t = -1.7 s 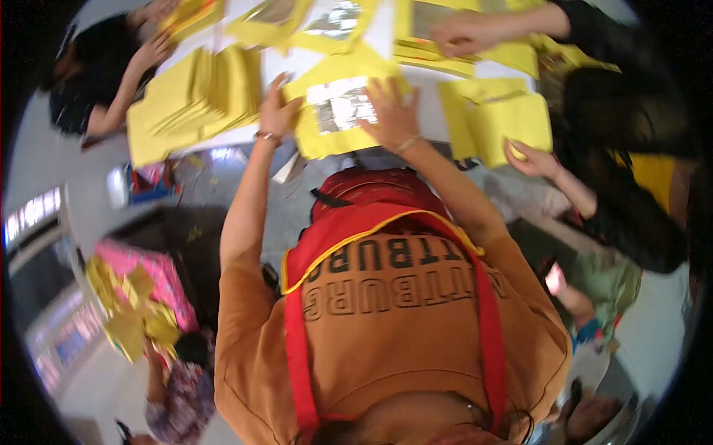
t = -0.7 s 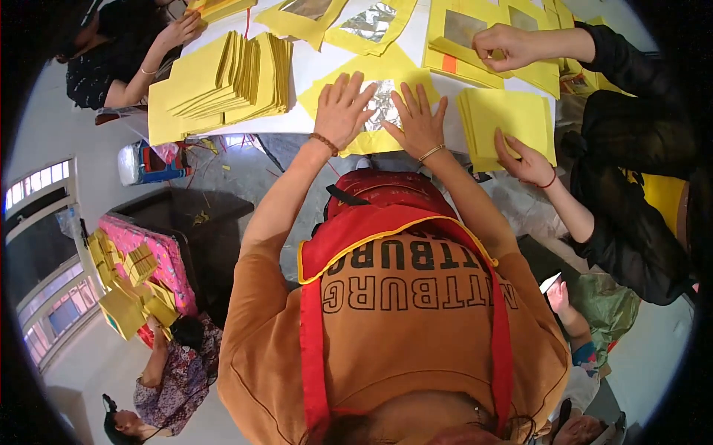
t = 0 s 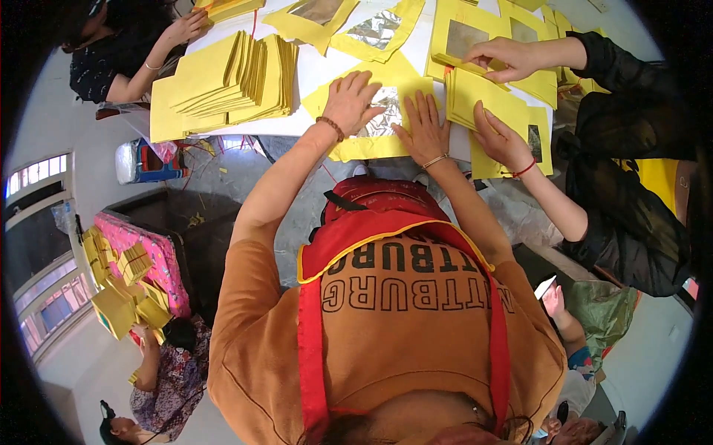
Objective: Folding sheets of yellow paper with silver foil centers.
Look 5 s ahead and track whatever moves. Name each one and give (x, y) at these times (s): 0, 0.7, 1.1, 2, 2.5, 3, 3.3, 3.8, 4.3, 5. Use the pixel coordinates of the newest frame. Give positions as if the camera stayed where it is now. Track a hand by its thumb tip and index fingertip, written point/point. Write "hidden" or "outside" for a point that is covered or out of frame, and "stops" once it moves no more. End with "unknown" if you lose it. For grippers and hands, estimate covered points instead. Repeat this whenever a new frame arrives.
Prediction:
wrinkled yellow foil sheet: (381, 113) (374, 121) (373, 125) (336, 37) stops
stack of yellow foil sheets: (332, 93) (332, 93) (332, 93) (332, 93) (373, 102) (374, 95) (407, 140) (458, 184) (494, 177) (510, 152)
left hand: (380, 108)/(378, 83) (381, 115)/(384, 93) (378, 112)/(384, 95) (334, 17)/outside (372, 160)/(388, 125) (334, 113)/(352, 89) (364, 129)/(380, 111) unknown
right hand: (396, 127)/(409, 98) (395, 127)/(413, 97) (403, 124)/(418, 96) (398, 126)/(419, 100) (396, 122)/(415, 101) (452, 105)/(445, 96) (466, 139)/(454, 124) (498, 196)/(495, 190) (527, 189)/(526, 184) (536, 162)/(537, 159)

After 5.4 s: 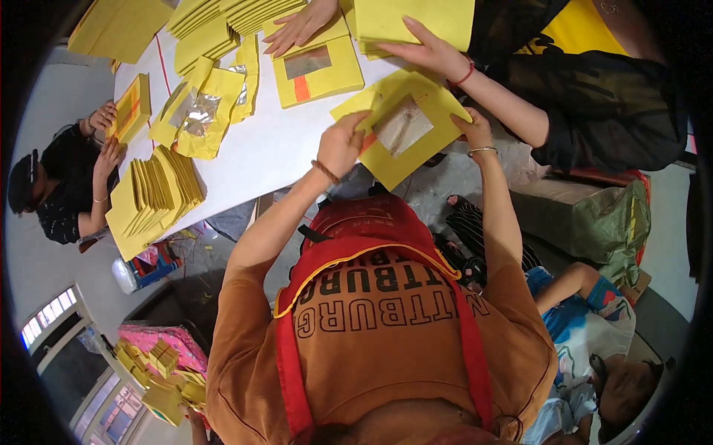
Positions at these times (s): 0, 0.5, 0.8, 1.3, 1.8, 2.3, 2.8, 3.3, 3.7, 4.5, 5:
stack of yellow foil sheets: (407, 129) (420, 134) (399, 125) (401, 126) (397, 117) (396, 121) (395, 131) (347, 159) (295, 164) (283, 182) (273, 171)
left hand: (363, 136)/(368, 116) (374, 144)/(382, 131) (340, 112)/(344, 104) (341, 108)/(342, 100) (339, 111)/(346, 104) (343, 114)/(346, 107) (352, 116)/(351, 102) (336, 152)/(341, 127) (278, 172)/(272, 150) (273, 208)/(254, 189) (261, 195)/(241, 173)
right hand: (451, 116)/(452, 113) (469, 119)/(468, 113) (456, 103)/(458, 101) (455, 104)/(464, 100) (451, 108)/(457, 99) (448, 114)/(451, 105) (444, 132)/(446, 118) (400, 142)/(396, 124) (314, 167)/(310, 156) (317, 173)/(316, 162) (302, 172)/(303, 157)

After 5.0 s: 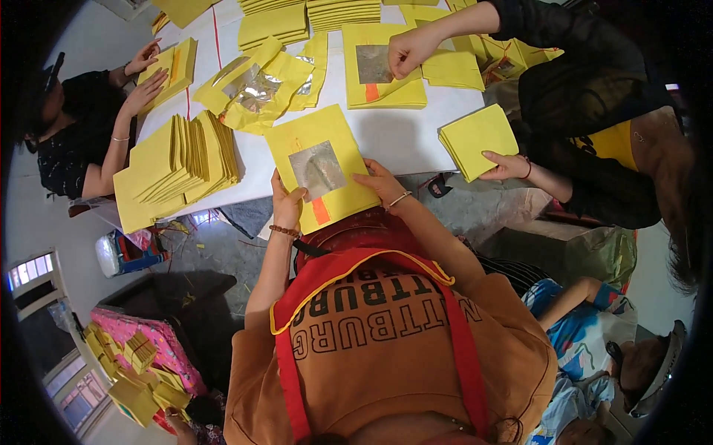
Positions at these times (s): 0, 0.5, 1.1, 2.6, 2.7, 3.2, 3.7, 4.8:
wrinkled yellow foil sheet: (257, 90) (257, 90) (257, 90) (257, 90) (257, 90) (257, 90) (244, 80) (235, 80)
stack of yellow foil sheets: (320, 168) (319, 165) (325, 163) (313, 153) (314, 153) (335, 165) (333, 169) (319, 158)
creased yellow sheet with dull foil: (228, 85) (228, 85) (228, 85) (228, 85) (228, 85) (228, 85) (216, 83) (210, 83)
wrinkled yellow foil sheet: (309, 76) (309, 76) (309, 76) (309, 76) (309, 76) (309, 76) (292, 55) (283, 66)
left hand: (303, 189)/(284, 164) (303, 186)/(281, 156) (312, 191)/(305, 162) (274, 154)/(260, 136) (274, 152)/(258, 136) (298, 125)/(305, 114) (288, 98)/(296, 80) (286, 161)/(271, 142)
right hand: (353, 173)/(353, 160) (347, 170)/(345, 161) (354, 167)/(351, 157) (337, 152)/(343, 127) (338, 150)/(344, 126) (360, 162)/(363, 135) (359, 166)/(363, 138) (346, 150)/(353, 125)

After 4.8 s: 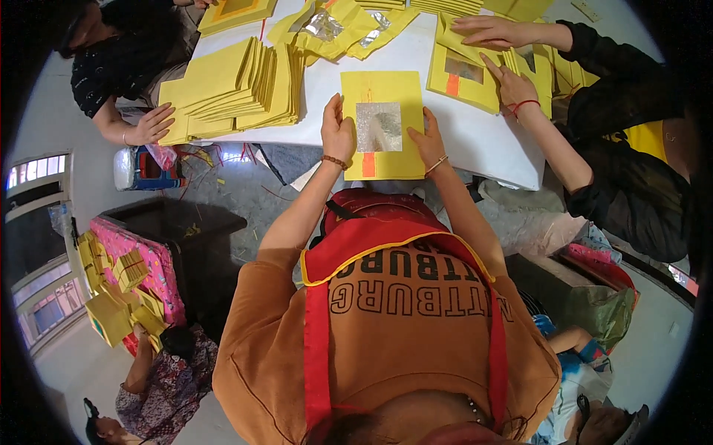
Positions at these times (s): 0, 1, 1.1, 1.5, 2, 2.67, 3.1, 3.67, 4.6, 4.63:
stack of yellow foil sheets: (381, 126) (365, 121) (365, 119) (373, 124) stops
left hand: (349, 118)/(340, 95) (381, 107)/(385, 105) (379, 106)/(384, 107) (376, 107)/(382, 108) (372, 107)/(366, 95) (376, 107)/(377, 110) stops
right hand: (409, 128)/(421, 107) (394, 124)/(399, 116) (396, 123)/(398, 115) (397, 119)/(390, 115) (397, 130)/(391, 122) (400, 121)/(390, 119) (401, 120)/(390, 119) (382, 129)/(383, 122) (382, 126)/(384, 112) (382, 127)/(385, 113)

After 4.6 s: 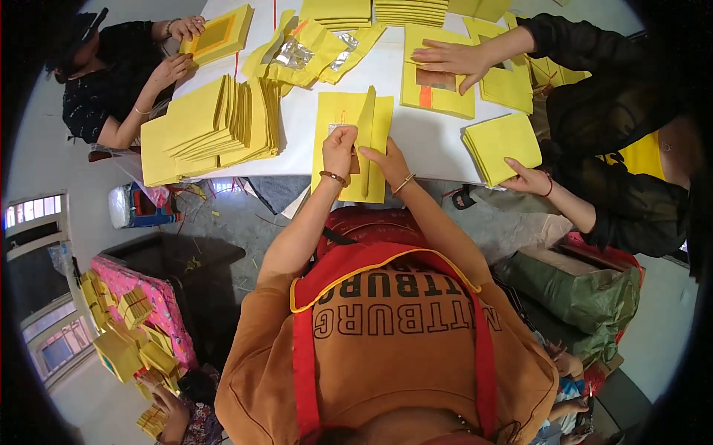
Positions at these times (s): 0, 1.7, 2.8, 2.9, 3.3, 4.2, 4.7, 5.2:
right hand: (363, 149)/(364, 134) (373, 144)/(370, 137) (370, 144)/(371, 142) (369, 145)/(371, 138) (377, 145)/(384, 124) (375, 140)/(373, 131) (375, 140)/(372, 132) (379, 136)/(374, 130)

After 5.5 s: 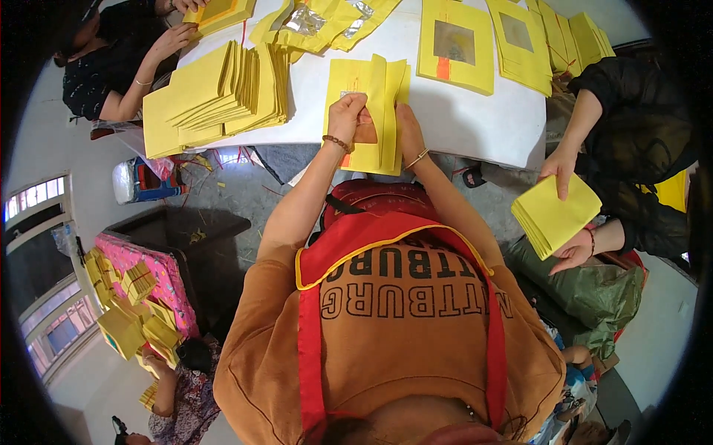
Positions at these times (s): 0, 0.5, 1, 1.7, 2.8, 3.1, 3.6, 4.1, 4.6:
right hand: (394, 106)/(389, 103) (398, 107)/(389, 104) (398, 104)/(388, 105) (393, 102)/(386, 104) (397, 110)/(398, 89) (395, 109)/(389, 103) stops

